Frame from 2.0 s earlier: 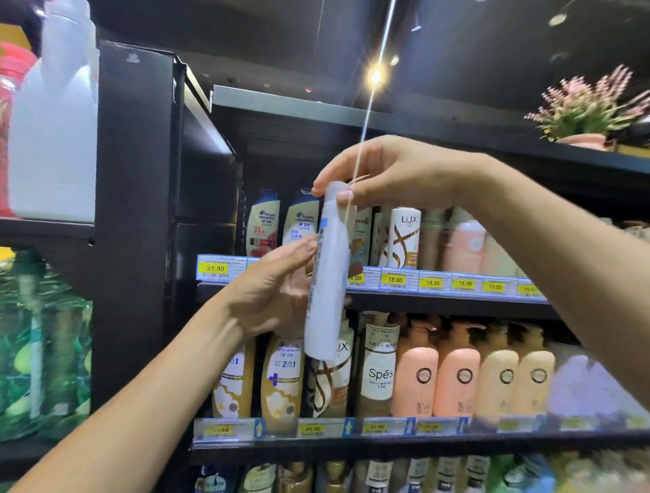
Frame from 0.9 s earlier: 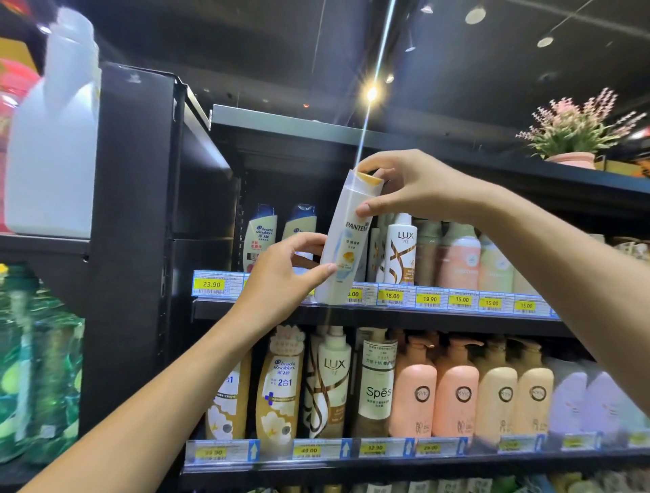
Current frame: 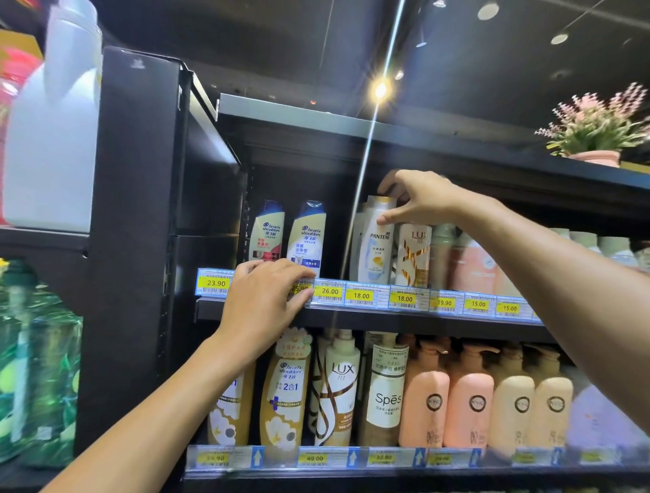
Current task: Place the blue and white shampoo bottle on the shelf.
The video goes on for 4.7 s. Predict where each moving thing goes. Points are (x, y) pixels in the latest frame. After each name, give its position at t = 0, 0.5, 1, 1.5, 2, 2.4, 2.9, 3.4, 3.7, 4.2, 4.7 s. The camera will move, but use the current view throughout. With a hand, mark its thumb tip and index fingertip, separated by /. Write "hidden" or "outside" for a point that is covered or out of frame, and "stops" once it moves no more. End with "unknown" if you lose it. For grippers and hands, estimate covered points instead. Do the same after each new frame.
left hand: (312, 288)/(312, 270) (312, 290)/(312, 271) (310, 291)/(311, 273) (305, 295)/(311, 274) (272, 385)/(278, 329) outside outside unknown
right hand: (376, 220)/(382, 196) (375, 232)/(380, 203) (375, 238)/(385, 206) (386, 293)/(388, 255) (360, 432)/(366, 376) outside outside outside unknown

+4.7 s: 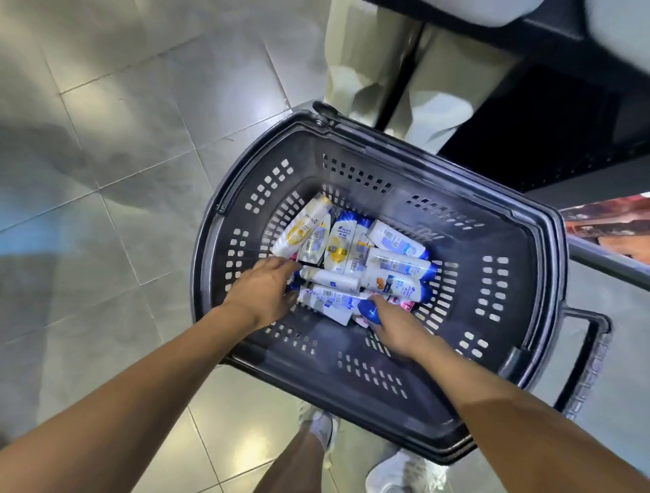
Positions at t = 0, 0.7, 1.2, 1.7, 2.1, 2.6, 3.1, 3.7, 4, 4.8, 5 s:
white Pantene bottle with gold label: (302, 226) (302, 226) (302, 226) (302, 226) (303, 230) (316, 209) (445, 117) hidden hidden hidden hidden
blue-capped white shampoo bottle: (368, 313) (386, 284) (191, 211) (192, 190) (209, 192) (214, 185) outside hidden hidden hidden hidden
left hand: (296, 291)/(298, 261) (376, 305)/(374, 281) (212, 239)/(188, 212) (195, 194)/(180, 180) (211, 207)/(187, 173) (211, 211)/(190, 171) (169, 95)/outside unknown
right hand: (374, 325)/(370, 301) (407, 283)/(394, 248) (347, 276)/(348, 262) (314, 230)/(321, 224) (306, 212)/(320, 219) (309, 214)/(323, 206) (441, 114)/(475, 65) unknown

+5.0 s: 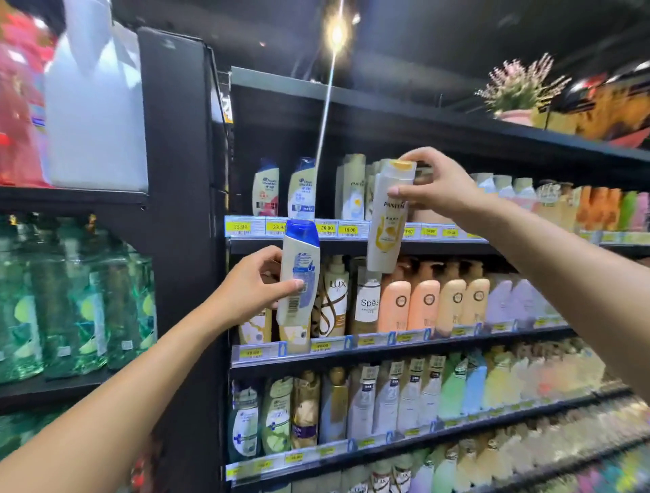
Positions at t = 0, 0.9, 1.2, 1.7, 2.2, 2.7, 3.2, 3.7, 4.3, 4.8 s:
white Pantene bottle with gold label: (390, 215) (367, 181) (365, 185) (363, 186) (362, 193) stops
blue-capped white shampoo bottle: (299, 274) (297, 250) (298, 250) (299, 249) (306, 242) (322, 233) (327, 216) (328, 187) (333, 165) (333, 186)
left hand: (302, 283)/(297, 268) (300, 258)/(295, 238) (300, 258)/(296, 238) (302, 257)/(298, 237) (308, 247)/(301, 231) (320, 236)/(320, 224) (316, 216)/(321, 207) (319, 216)/(315, 199) (286, 213)/(288, 193) (284, 230)/(285, 208)
right hand: (390, 195)/(400, 167) (363, 168)/(371, 147) (361, 171)/(367, 153) (363, 182)/(367, 148) (342, 167)/(339, 154) (328, 199)/(305, 179) (333, 184)/(319, 175) (314, 147)/(335, 146) (337, 147)/(332, 123) (332, 171)/(337, 154)

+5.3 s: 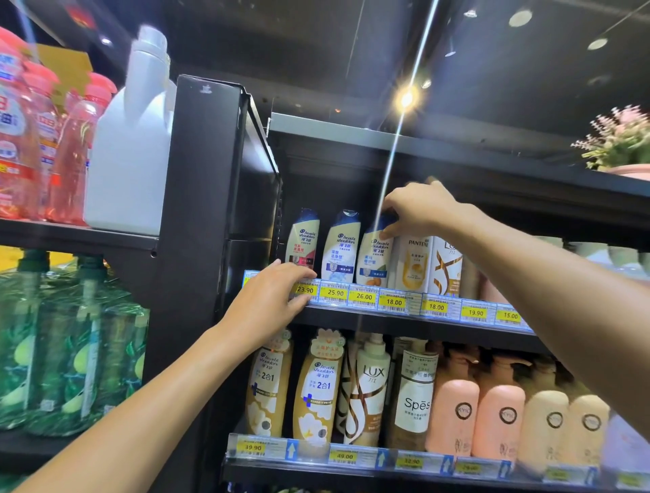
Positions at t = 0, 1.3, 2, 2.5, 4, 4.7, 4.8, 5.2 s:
blue-capped white shampoo bottle: (376, 250) (372, 251) (358, 257) hidden hidden hidden hidden hidden
left hand: (311, 292)/(316, 266) (309, 293)/(315, 268) (280, 410)/(293, 352) outside unknown
right hand: (376, 235)/(382, 216) (381, 239)/(386, 216) (332, 437)/(340, 373) outside outside outside outside outside

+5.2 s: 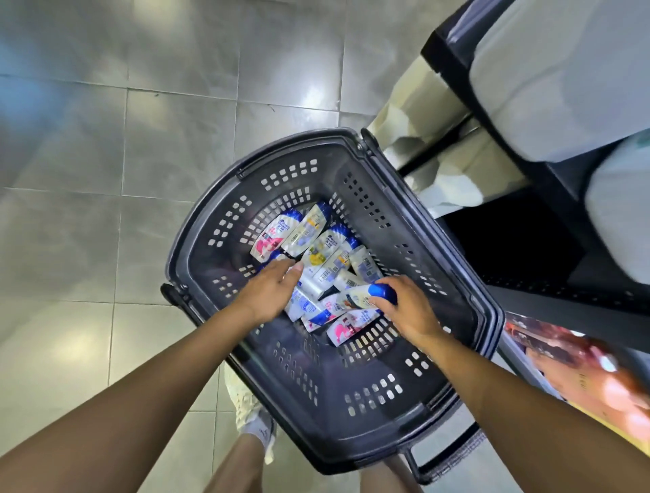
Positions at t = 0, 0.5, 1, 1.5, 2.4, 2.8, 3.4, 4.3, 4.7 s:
blue-capped white shampoo bottle: (368, 296) (340, 297) (312, 279) (304, 272) (290, 236) hidden hidden hidden hidden
blue-capped white shampoo bottle: (350, 282) (356, 285) (360, 289) (356, 290) (546, 341) hidden hidden hidden hidden
left hand: (307, 264)/(299, 259) (335, 309)/(338, 290) (304, 294)/(303, 278) (298, 286)/(297, 271) (265, 288)/(287, 222) unknown
right hand: (372, 300)/(379, 284) (352, 281)/(351, 262) (378, 301)/(382, 293) (369, 308)/(380, 290) (547, 385)/(635, 363) unknown

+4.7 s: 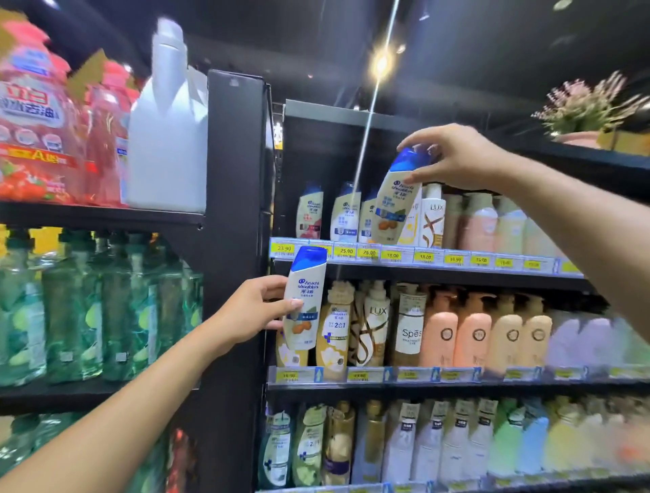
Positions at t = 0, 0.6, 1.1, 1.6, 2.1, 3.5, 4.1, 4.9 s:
blue-capped white shampoo bottle: (304, 298) (330, 282) (335, 280) (335, 281) (333, 282) (387, 195) (384, 201) (380, 214)
blue-capped white shampoo bottle: (398, 197) (380, 211) (379, 214) (377, 217) (374, 218) hidden hidden hidden
left hand: (299, 301)/(304, 288) (325, 284)/(330, 271) (332, 282)/(335, 268) (332, 283)/(334, 269) (330, 283)/(332, 271) (382, 197)/(385, 189) (381, 205)/(371, 197) (356, 220)/(352, 210)
right hand: (406, 181)/(401, 154) (381, 199)/(378, 175) (379, 221)/(383, 185) (378, 228)/(386, 191) (376, 228)/(384, 192) (393, 191)/(386, 146) (388, 197)/(389, 157) (380, 227)/(382, 181)

